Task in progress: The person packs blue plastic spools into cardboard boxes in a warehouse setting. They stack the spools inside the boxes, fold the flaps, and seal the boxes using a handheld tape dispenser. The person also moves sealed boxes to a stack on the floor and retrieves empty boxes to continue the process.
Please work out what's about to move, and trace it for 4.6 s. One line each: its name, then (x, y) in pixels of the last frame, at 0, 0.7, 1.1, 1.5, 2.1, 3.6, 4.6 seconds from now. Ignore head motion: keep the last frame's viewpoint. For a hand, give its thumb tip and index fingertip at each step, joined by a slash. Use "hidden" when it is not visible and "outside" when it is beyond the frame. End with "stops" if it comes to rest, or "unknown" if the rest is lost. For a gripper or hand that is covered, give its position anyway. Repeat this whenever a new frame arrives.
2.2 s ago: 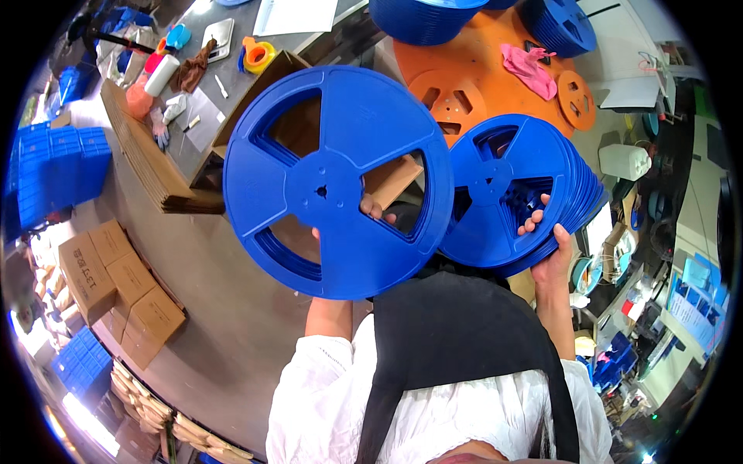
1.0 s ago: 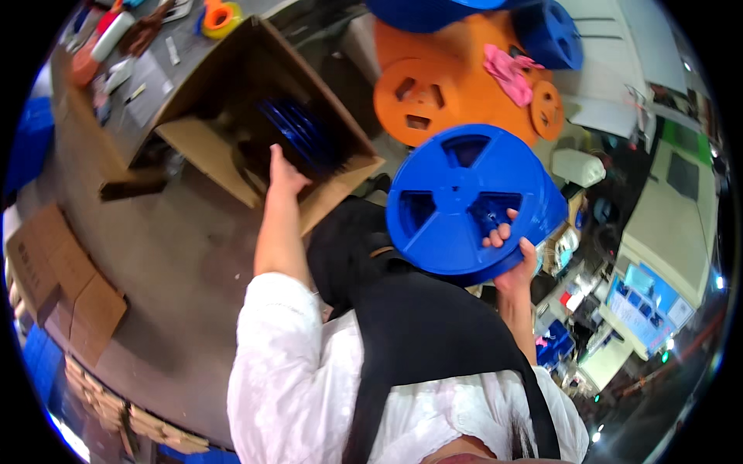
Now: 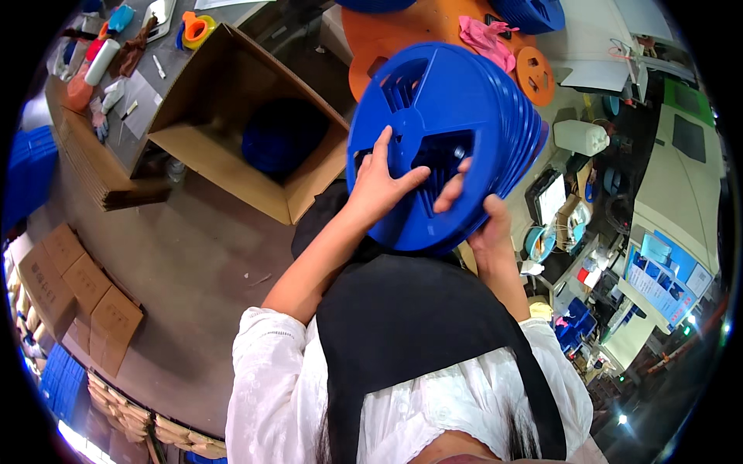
stack of blue plastic spools: (439, 145) (462, 168) (458, 170) (462, 171) (494, 147) (467, 177) (487, 138)
small bunch of blue plastic spools: hidden (302, 137) (289, 138) (282, 153) (230, 183) (291, 147) (260, 158)
left hand: (417, 168)/(386, 132) (286, 149)/(329, 122) (271, 155)/(323, 121) (261, 188)/(306, 147) (231, 214)/(260, 165) (262, 183)/(322, 140) (295, 177)/(301, 150)
right hand: (499, 199)/(465, 163) (517, 193)/(497, 171) (521, 201)/(502, 177) (537, 226)/(519, 201) (584, 242)/(572, 220) (534, 220)/(518, 196) (578, 235)/(565, 206)

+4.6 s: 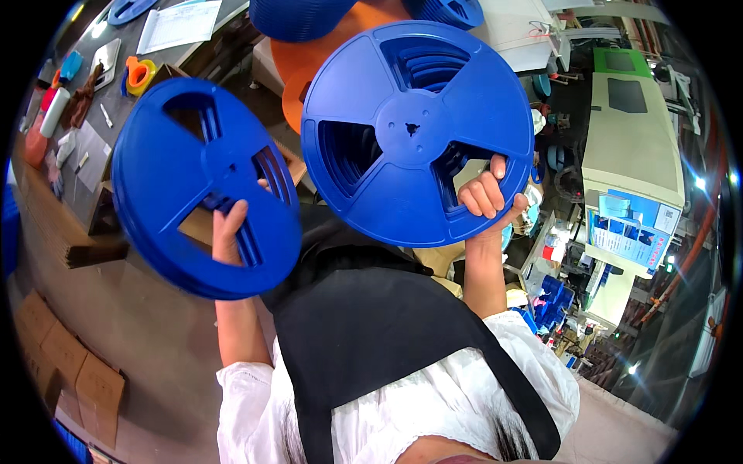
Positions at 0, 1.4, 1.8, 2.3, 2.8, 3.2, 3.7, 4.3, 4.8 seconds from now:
stack of blue plastic spools: (416, 131) (397, 167) (391, 167) (391, 167) (387, 169) (371, 165) (369, 169) (368, 162) (370, 136)
small bunch of blue plastic spools: (209, 186) (219, 187) (215, 191) (220, 207) (190, 202) (185, 201) (202, 203) (213, 156) (213, 156)
left hand: (243, 199)/(246, 175) (203, 221)/(246, 183) (203, 218)/(240, 189) (221, 217)/(228, 206) (182, 262)/(214, 219) (180, 243)/(208, 208) (200, 223)/(220, 203) (237, 244)/(249, 247) (218, 182)/(213, 168)
right hand: (523, 197)/(503, 174) (452, 182)/(428, 174) (450, 177)/(428, 171) (453, 183)/(432, 176) (448, 180)/(427, 177) (438, 170)/(416, 169) (433, 169)/(413, 168) (450, 163)/(423, 170) (494, 159)/(467, 164)

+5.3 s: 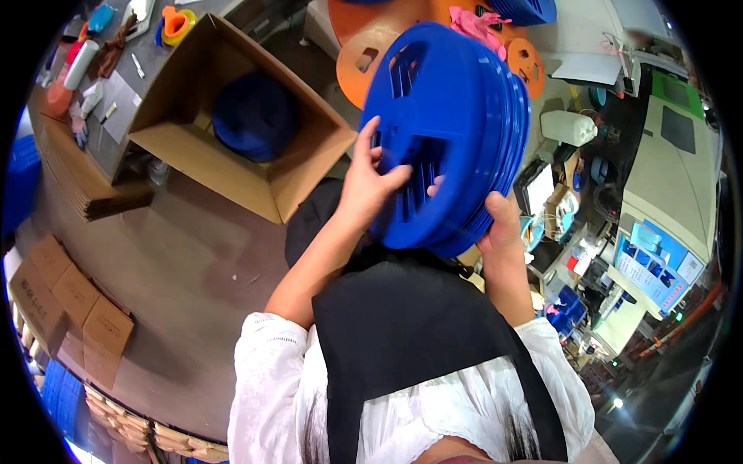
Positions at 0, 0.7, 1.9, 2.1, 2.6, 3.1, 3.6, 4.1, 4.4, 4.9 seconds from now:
stack of blue plastic spools: (441, 139) (474, 171) (483, 131) (481, 130) (479, 157) (467, 167) (472, 140) (475, 120) (473, 114) (483, 143)
small bunch of blue plastic spools: hidden (311, 118) (244, 154) (349, 134) (300, 150) (284, 143) (252, 149) (221, 158) (327, 128) (312, 138)
left hand: (402, 166)/(375, 121) (299, 148)/(338, 119) (274, 172)/(277, 138) (382, 175)/(361, 133) (291, 188)/(338, 152) (264, 187)/(323, 134) (228, 203)/(283, 141) (225, 186)/(260, 148) (377, 161)/(377, 137) (332, 177)/(354, 143)
right hand: (503, 194)/(464, 164) (510, 186)/(500, 172) (586, 215)/(568, 193) (544, 225)/(511, 186) (503, 187)/(493, 157) (512, 197)/(503, 166) (539, 213)/(533, 178) (560, 211)/(554, 178) (466, 228)/(456, 168) (503, 198)/(484, 163)

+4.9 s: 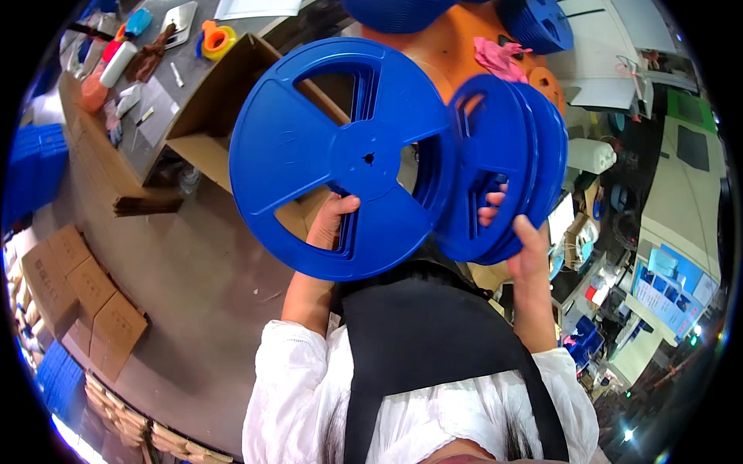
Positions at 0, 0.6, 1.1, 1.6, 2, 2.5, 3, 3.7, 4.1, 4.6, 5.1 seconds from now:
stack of blue plastic spools: (502, 168) (488, 189) (461, 188) (458, 188) (449, 150) (457, 144) (458, 148) (506, 191) (509, 178) (523, 163) (512, 143)
small bunch of blue plastic spools: (348, 159) (325, 158) (298, 177) (285, 136) stops
small bunch of blue plastic spools: hidden hidden hidden hidden hidden hidden hidden (321, 146) (318, 136) (249, 139) (257, 146)
left hand: (365, 195)/(384, 166) (305, 190)/(356, 152) (297, 182)/(316, 174) (294, 208)/(305, 217) (294, 164)/(294, 154) (328, 154)/(324, 132) (411, 178)/(384, 123) (288, 188)/(355, 151) (291, 164)/(355, 122) (234, 184)/(280, 126) (266, 169)/(295, 137)
right hand: (519, 218)/(502, 187) (520, 210)/(512, 190) (500, 207)/(491, 191) (495, 220)/(487, 203) (537, 215)/(523, 188) (558, 226)/(546, 197) (553, 235)/(528, 192) (539, 204)/(521, 188) (569, 213)/(550, 190) (593, 246)/(589, 217) (596, 226)/(588, 193)

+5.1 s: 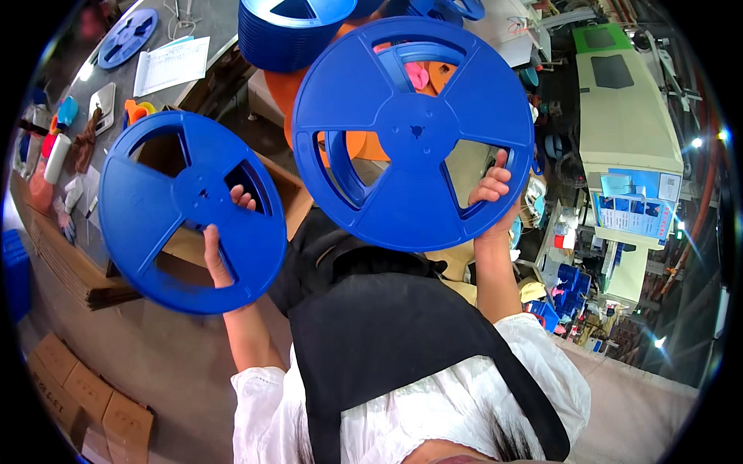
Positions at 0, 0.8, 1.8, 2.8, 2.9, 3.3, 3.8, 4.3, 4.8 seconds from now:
stack of blue plastic spools: (414, 133) (453, 163) (455, 143) (271, 185) (275, 181) (255, 193) (230, 186) (216, 217) (241, 196)
small bunch of blue plastic spools: (219, 195) (219, 195) hidden hidden hidden hidden hidden hidden (229, 222)
small bunch of blue plastic spools: (195, 206) (257, 184) (225, 195) (261, 199) (266, 195) (254, 198) (229, 194) (208, 227) (243, 193)
left hand: (208, 224)/(225, 191) (247, 225)/(287, 180) (216, 243)/(248, 188) (270, 225)/(299, 173) (274, 232)/(305, 177) (245, 235)/(288, 185) (220, 222)/(258, 176) (239, 230)/(236, 217) (224, 246)/(237, 248)
right hand: (519, 173)/(499, 149) (486, 169)/(468, 161) (544, 188)/(524, 168) (297, 312)/(280, 252) (271, 321)/(252, 265) (406, 269)/(352, 228) (473, 133)/(443, 121) (232, 280)/(220, 246) (244, 215)/(243, 202)

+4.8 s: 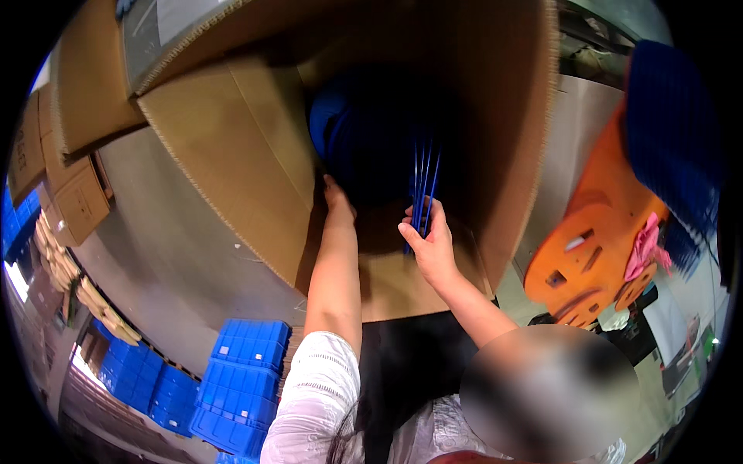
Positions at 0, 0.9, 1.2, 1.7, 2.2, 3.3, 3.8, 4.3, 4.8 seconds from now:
stack of blue plastic spools: (423, 191) (426, 146) (465, 150) (467, 160) (461, 149) hidden hidden hidden hidden
small bunch of blue plastic spools: (360, 145) (380, 151) (392, 129) (423, 136) (421, 154) hidden hidden hidden hidden
small bunch of blue plastic spools: (430, 191) (434, 146) (475, 150) hidden hidden hidden hidden hidden hidden
left hand: (327, 169)/(337, 177) (333, 159)/(348, 154) (382, 164)/(373, 160) (438, 196)/(423, 187) (366, 172)/(367, 172) (405, 245)/(399, 243) (534, 340)/(530, 329) (577, 344)/(578, 335) (565, 359)/(566, 351)
right hand: (401, 223)/(415, 201) (408, 183)/(422, 162) (458, 186)/(476, 165) (425, 85)/(444, 56) (434, 207)/(456, 177) (432, 372)/(450, 354) (468, 375)/(463, 369) (511, 372)/(503, 370) (497, 382)/(491, 383)

